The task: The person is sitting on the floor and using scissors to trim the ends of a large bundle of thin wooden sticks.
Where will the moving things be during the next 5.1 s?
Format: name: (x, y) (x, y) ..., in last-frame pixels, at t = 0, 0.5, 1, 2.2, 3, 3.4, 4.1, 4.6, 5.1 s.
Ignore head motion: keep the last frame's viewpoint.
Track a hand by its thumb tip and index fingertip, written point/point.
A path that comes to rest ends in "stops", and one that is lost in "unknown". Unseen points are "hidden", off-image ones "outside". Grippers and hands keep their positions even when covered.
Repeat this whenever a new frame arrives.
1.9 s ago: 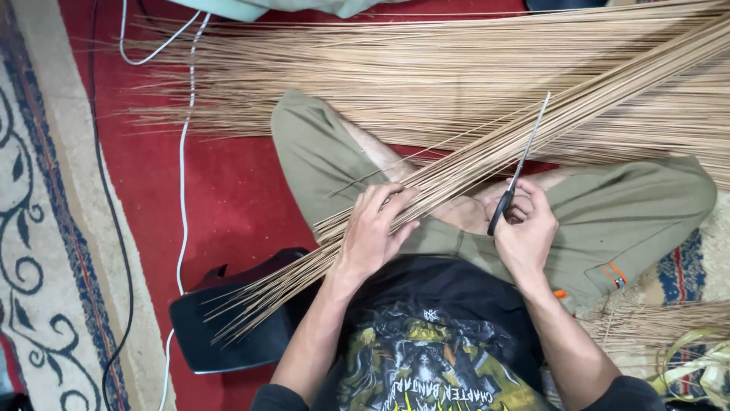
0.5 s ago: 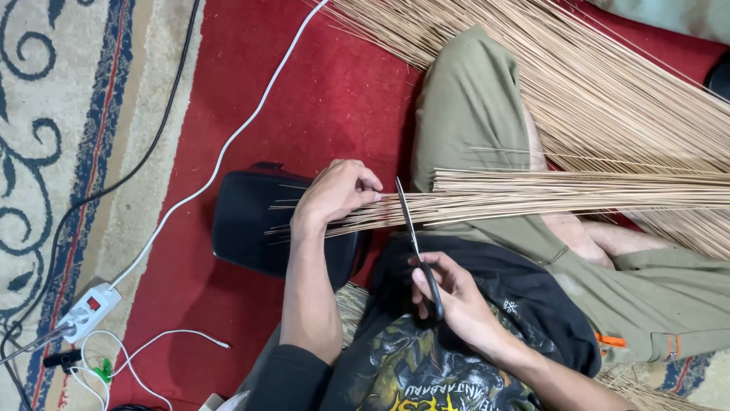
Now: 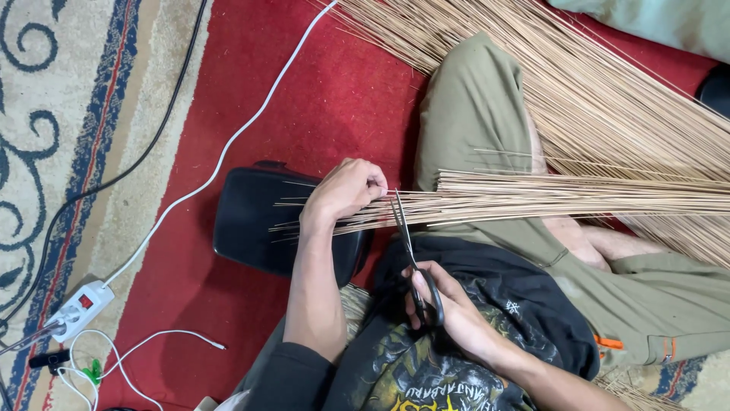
black-handled scissors: (412, 260) (408, 252) (401, 239) (404, 235) (404, 240) (424, 227) (511, 217) (605, 251) (692, 305)
short thin stick piece: hidden hidden hidden hidden hidden (384, 205) (477, 245) (532, 246) (627, 276)
left hand: (375, 191)/(381, 191) (378, 191)/(381, 191) (382, 193)/(383, 197) (384, 198)/(385, 200) (379, 198)/(378, 204) (391, 209)/(392, 211) (469, 248)/(471, 248) (536, 226)/(527, 233) (592, 247)/(583, 232)
right hand: (418, 275)/(402, 278) (409, 262)/(396, 264) (396, 249)/(389, 254) (399, 245)/(393, 248) (395, 255)/(395, 252) (408, 257)/(417, 233) (484, 249)/(505, 219) (570, 274)/(594, 247) (660, 322)/(682, 304)

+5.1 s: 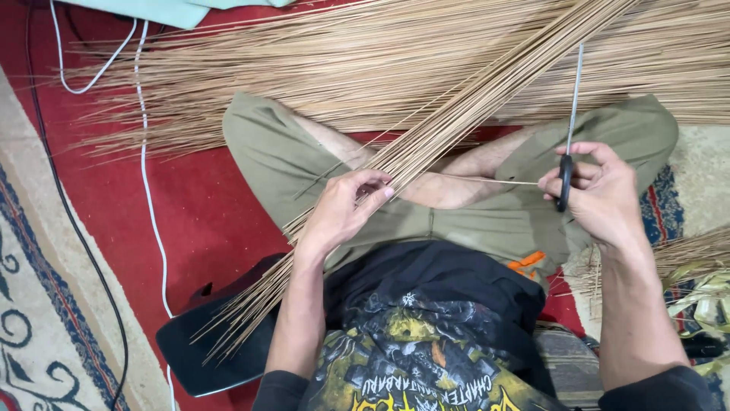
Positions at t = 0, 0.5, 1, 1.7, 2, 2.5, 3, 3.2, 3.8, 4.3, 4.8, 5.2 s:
black-handled scissors: (569, 146) (571, 127) (478, 117) (385, 191) (327, 238) (287, 271) (273, 308) (273, 311) (269, 313) (268, 313) (268, 311) (265, 303)
bundle of thin wooden sticks: (451, 123) (451, 123) (461, 119) (385, 156) (385, 156) (384, 147) (393, 139) (395, 137) (404, 134) (409, 131) (414, 127) (416, 127)
short thin stick piece: (468, 178) (494, 154) hidden hidden hidden hidden hidden hidden hidden hidden hidden hidden
left hand: (388, 194)/(386, 179) (399, 187)/(396, 169) (385, 191)/(389, 182) (250, 237)/(249, 228) (224, 263)/(229, 255) (232, 275)/(238, 263) (235, 269)/(240, 258) (239, 269)/(243, 257) (238, 266)/(245, 256) (236, 266)/(242, 258) (235, 262)/(244, 255) (234, 264)/(245, 261)
right hand: (550, 185)/(563, 150) (554, 162)/(574, 127) (473, 154)/(483, 123) (381, 231)/(385, 198) (331, 271)/(326, 241) (291, 302)/(291, 279) (275, 332)/(284, 321) (273, 334)/(283, 326) (267, 331)/(280, 326) (268, 331)/(280, 326) (266, 327)/(280, 324) (261, 320)/(277, 314)

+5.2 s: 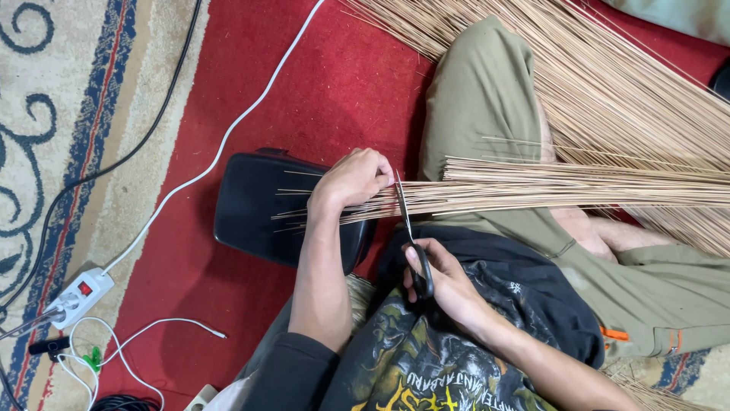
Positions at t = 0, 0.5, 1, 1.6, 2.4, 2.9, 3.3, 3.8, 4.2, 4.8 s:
black-handled scissors: (411, 237) (403, 229) (402, 227) (404, 226) (407, 225) (470, 194) (507, 203) (593, 232) (686, 274) (712, 306)
bundle of thin wooden sticks: (530, 186) (528, 187) (528, 188) (528, 186) (515, 185) stops
short thin stick piece: hidden hidden hidden hidden (392, 176) (431, 190) (473, 220) (528, 229) (607, 257) (636, 273)
left hand: (385, 180)/(388, 185) (385, 180)/(388, 185) (387, 182)/(388, 186) (386, 181)/(387, 187) (387, 178)/(387, 180) (422, 195)/(424, 195) (465, 222)/(468, 221) (512, 221)/(521, 216) (583, 242)/(591, 233) (606, 238)/(616, 232)
right hand: (409, 250)/(402, 252) (397, 237)/(393, 240) (395, 237)/(393, 241) (396, 237)/(395, 239) (395, 247)/(401, 235) (439, 217)/(462, 192) (473, 225)/(499, 204) (559, 244)/(584, 231) (645, 286)/(672, 275) (680, 313)/(706, 312)

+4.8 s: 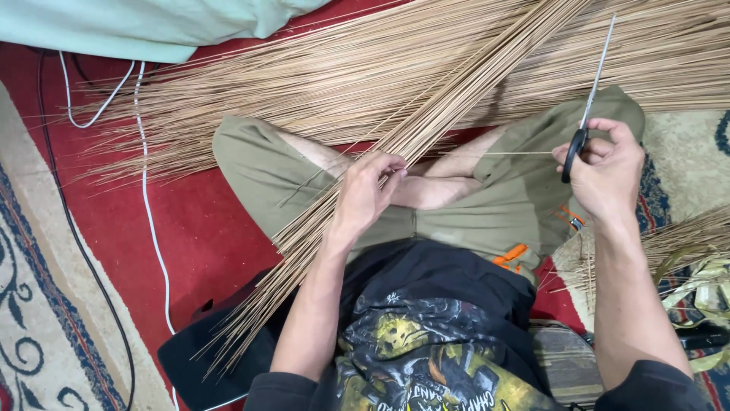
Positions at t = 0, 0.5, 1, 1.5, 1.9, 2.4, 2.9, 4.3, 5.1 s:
black-handled scissors: (585, 119) (464, 114) (467, 113) (495, 116) (499, 116) (501, 120) (430, 152) (258, 315) (256, 314)
bundle of thin wooden sticks: (443, 116) (435, 117) (433, 125) (434, 125) (437, 123) (437, 122) (435, 126) (393, 137) (391, 137)
left hand: (402, 176)/(405, 164) (382, 177)/(382, 171) (420, 188)/(427, 177) (440, 176)/(445, 152) (442, 172)/(454, 141) (432, 189)/(445, 157) (349, 215)/(347, 199) (229, 288)/(238, 280) (231, 286)/(241, 281)
right hand: (563, 154)/(589, 127) (459, 148)/(470, 120) (455, 143)/(471, 118) (473, 143)/(495, 126) (475, 141)/(497, 124) (476, 147)/(500, 129) (414, 184)/(424, 155) (260, 342)/(268, 326) (255, 330)/(272, 327)

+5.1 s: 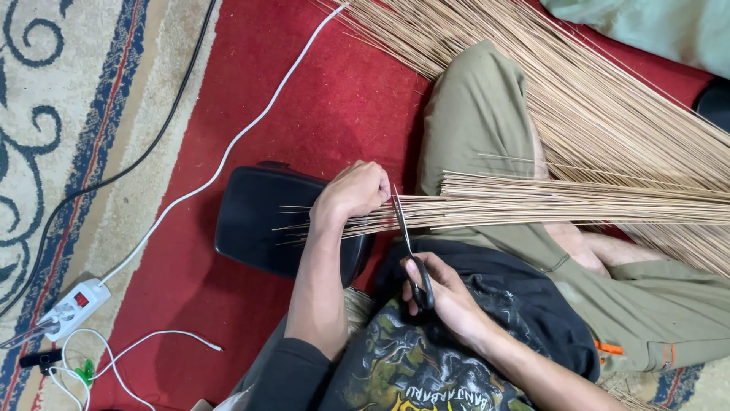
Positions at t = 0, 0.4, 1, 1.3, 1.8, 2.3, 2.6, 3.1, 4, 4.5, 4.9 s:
black-handled scissors: (409, 249) (406, 239) (407, 240) (409, 239) (410, 240) (410, 240) (424, 229) (497, 199) (634, 255) (667, 270) (642, 243)
bundle of thin wooden sticks: (529, 201) (528, 201) (530, 200) (530, 200) (529, 197) (528, 201) (528, 201) (528, 201) (528, 201) (560, 206) (565, 210)
short thin stick piece: hidden hidden hidden hidden hidden (389, 178) (390, 168) (454, 214) (581, 252) hidden hidden
left hand: (371, 197)/(377, 200) (376, 196)/(378, 207) (379, 196)/(380, 208) (379, 196)/(380, 206) (378, 195)/(380, 205) (383, 187)/(385, 193) (386, 174)/(392, 175) (438, 215)/(448, 216) (564, 247)/(577, 245) (589, 246)/(607, 241) (580, 242)/(606, 228)
right hand: (411, 263)/(401, 268) (402, 249)/(396, 256) (401, 252)/(397, 254) (401, 250)/(398, 252) (402, 253)/(401, 253) (399, 256)/(402, 253) (410, 258)/(418, 240) (458, 225)/(484, 201) (595, 267)/(622, 254) (634, 284)/(657, 272) (618, 259)/(638, 249)

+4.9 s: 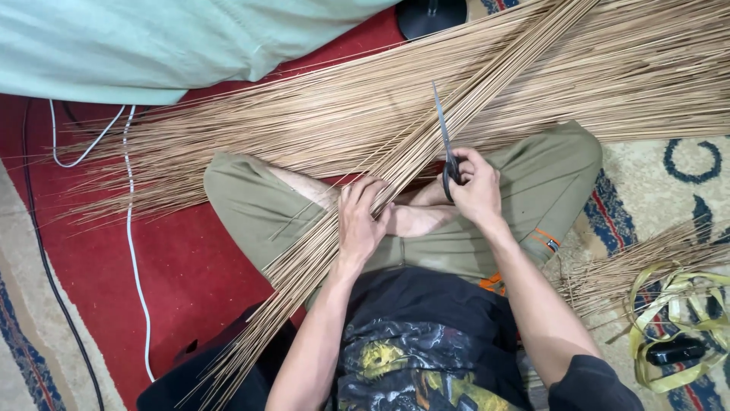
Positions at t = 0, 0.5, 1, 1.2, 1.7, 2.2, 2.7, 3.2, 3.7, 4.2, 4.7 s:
black-handled scissors: (447, 148) (441, 149) (429, 171) (403, 183) (313, 246) (256, 329) (241, 361) (252, 362) (247, 347) stops
bundle of thin wooden sticks: (424, 146) (422, 147) (411, 152) (396, 160) (327, 224) (309, 232) stops
left hand: (392, 207)/(389, 184) (390, 208)/(387, 186) (372, 234)/(364, 205) (339, 255)/(325, 226) (228, 313)/(220, 295) (218, 337)/(226, 331) (222, 326)/(229, 318) (222, 324)/(229, 312) (220, 325)/(231, 317) stops
right hand: (446, 178)/(452, 154) (439, 180)/(446, 156) (421, 201)/(430, 175) (395, 214)/(405, 188) (310, 273)/(312, 245) (254, 353)/(263, 332) (238, 375)/(254, 371) (255, 374)/(268, 378) (242, 363)/(259, 360) (241, 361)/(259, 357) (246, 359)/(261, 354)

